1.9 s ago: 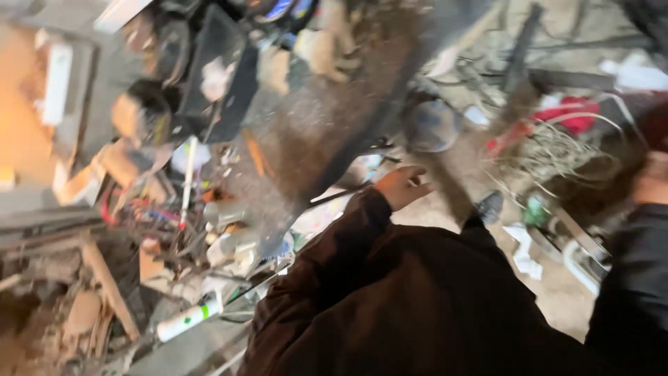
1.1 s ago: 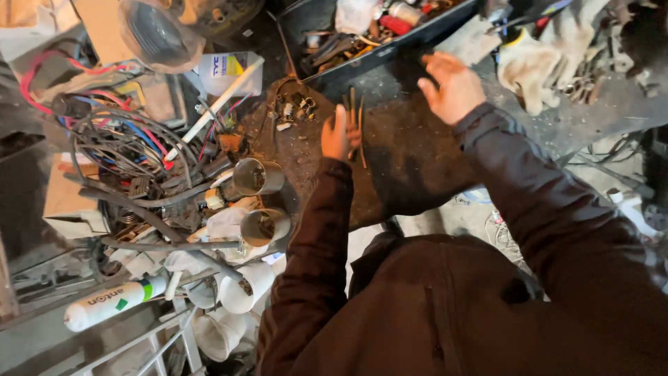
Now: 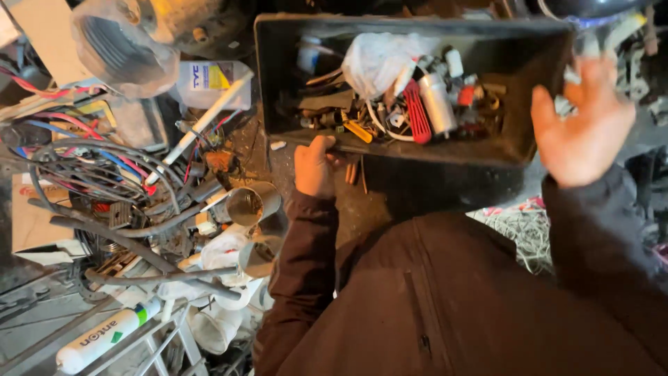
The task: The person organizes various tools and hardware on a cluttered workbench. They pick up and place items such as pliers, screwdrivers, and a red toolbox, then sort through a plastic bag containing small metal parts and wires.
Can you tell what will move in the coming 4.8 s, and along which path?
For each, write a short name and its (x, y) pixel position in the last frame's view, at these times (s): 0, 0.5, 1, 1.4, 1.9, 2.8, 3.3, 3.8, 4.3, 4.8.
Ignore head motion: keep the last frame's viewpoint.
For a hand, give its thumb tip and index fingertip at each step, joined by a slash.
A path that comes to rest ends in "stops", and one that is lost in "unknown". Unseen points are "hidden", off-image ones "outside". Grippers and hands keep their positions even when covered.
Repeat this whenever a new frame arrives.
black plastic toolbox: (409, 92) (485, 101) (493, 106) stops
clear plastic bag of small parts: (381, 63) (512, 75) (550, 48) (507, 68) (511, 94) (385, 136) (310, 147) (327, 129) stops
yellow utility knife: (357, 129) (449, 97) (446, 78) stops
silver cylinder with white cable: (436, 102) (509, 138) (507, 149) stops
red-handled tool: (417, 113) (488, 131) (476, 119) (476, 119) (476, 119) (476, 119) (476, 119) (476, 119) (500, 142) (519, 161)
left hand: (326, 139)/(332, 147) (442, 74)/(441, 71) (460, 97)/(443, 80) (475, 124)/(468, 109) (491, 95)/(488, 86) (363, 148)/(361, 131) (300, 152)/(293, 146) (346, 148)/(332, 126) (352, 147)/(328, 121) (450, 127)/(449, 112)
right hand: (540, 97)/(574, 69) (565, 192)/(596, 183) (558, 101)/(562, 72) (521, 78)/(519, 58) (536, 68)/(541, 52) (415, 111)/(410, 110) (332, 136)/(335, 131) (473, 156)/(473, 146) (511, 163)/(503, 150) (499, 101)/(501, 94)

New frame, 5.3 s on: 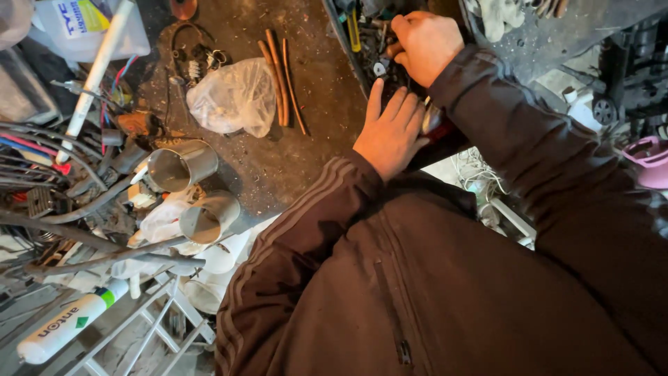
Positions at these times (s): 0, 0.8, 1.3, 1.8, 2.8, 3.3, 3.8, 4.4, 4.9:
short copper fitting: (391, 53) (399, 59) (342, 86) (338, 95) (331, 112) (272, 161) hidden hidden hidden
metal pipe with brass nut: hidden hidden hidden (369, 39) outside hidden hidden hidden hidden
left hand: (424, 141)/(422, 103) (375, 89)/(363, 67) (326, 93)/(332, 82) (327, 95)/(335, 97) (275, 115)/(306, 110) (213, 214)/(219, 193) (194, 259)/(171, 255) (321, 167)/(312, 156) (378, 116)/(373, 105)
right hand: (397, 58)/(401, 33) (390, 82)/(398, 47) (380, 36)/outside (384, 29)/outside (388, 3)/outside (220, 205)/(203, 188) (219, 202)/(207, 186) (398, 7)/outside (415, 72)/(432, 52)

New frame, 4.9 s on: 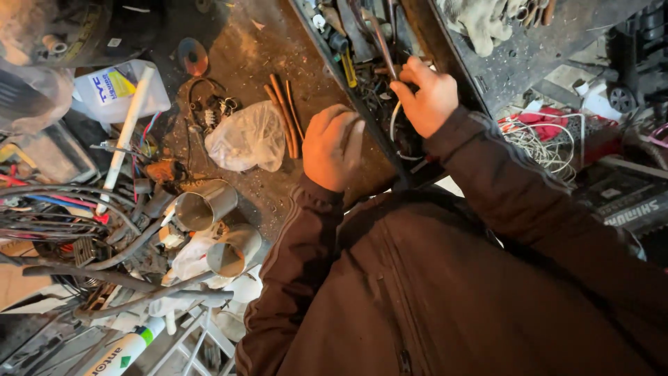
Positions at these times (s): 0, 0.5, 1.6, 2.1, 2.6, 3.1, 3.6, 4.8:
curved copper tube: (382, 44) (388, 59) (339, 73) (323, 86) (316, 96) (281, 125) (207, 315) (324, 81)
brass pipe fitting: hidden hidden hidden hidden hidden (310, 114) (220, 291) hidden
left hand: (361, 125)/(355, 116) (392, 77)/(397, 68) (348, 87)/(355, 83) (337, 103)/(342, 97) (331, 114)/(336, 108) (291, 138)/(303, 136) (229, 294)/(229, 292) (328, 110)/(323, 117)
right hand: (394, 87)/(406, 68) (405, 96)/(406, 78) (385, 16)/(387, 15) unknown

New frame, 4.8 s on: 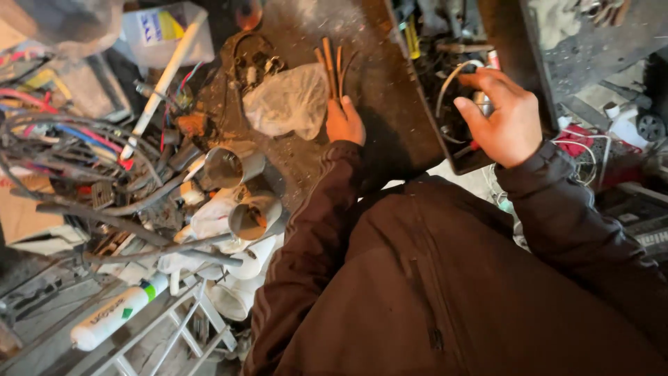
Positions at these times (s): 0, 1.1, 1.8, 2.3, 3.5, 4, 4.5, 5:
curved copper tube: hidden hidden (341, 78) (352, 57) stops
flat notched metal plate: hidden hidden (415, 11) (435, 47) (292, 8) outside stops
yellow utility knife: (412, 40) (412, 40) (412, 40) (412, 40) (412, 40) (433, 48) (446, 27) (379, 48)
left hand: (346, 97)/(340, 104) (379, 105)/(365, 86) (352, 103)/(338, 101) (377, 95)/(357, 63) (308, 42)/(270, 25) (337, 89)/(322, 78) (388, 54)/(395, 43) (372, 79)/(364, 71)
right hand: (456, 100)/(465, 80) outside (408, 36)/outside outside (448, 72)/(461, 49) (429, 51)/(421, 26) (435, 24)/outside (453, 39)/(460, 13)

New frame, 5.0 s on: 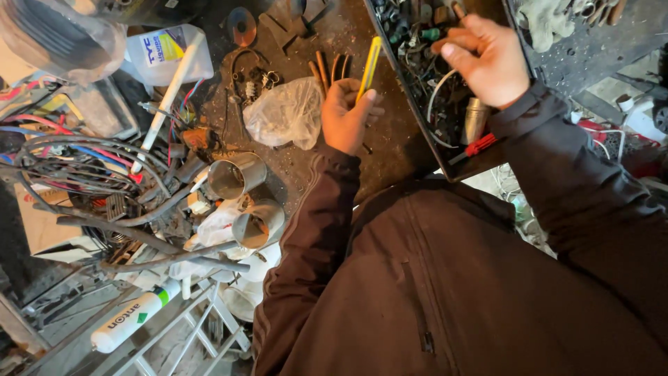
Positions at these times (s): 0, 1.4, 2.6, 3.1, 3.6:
yellow utility knife: (368, 69) (357, 53) (347, 2) stops
left hand: (372, 93)/(364, 87) (346, 84)/(348, 77) (357, 119)/(350, 114) (371, 121)/(364, 114) (410, 73)/(392, 34)
right hand: (446, 51)/(451, 26) (510, 109)/(511, 95) outside unknown

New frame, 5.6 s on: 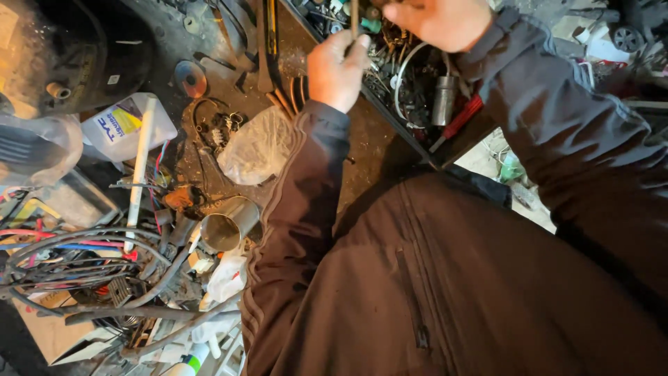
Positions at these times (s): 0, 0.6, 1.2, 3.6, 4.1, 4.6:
silver cylinder with white cable: (444, 101) (444, 101) (444, 101) hidden (272, 83) (305, 77)
left hand: (368, 41)/(367, 38) (333, 29)/(330, 23) (316, 39)/(316, 37) (299, 72)/(319, 72) (267, 89)/(273, 90) (265, 80)/(280, 73)

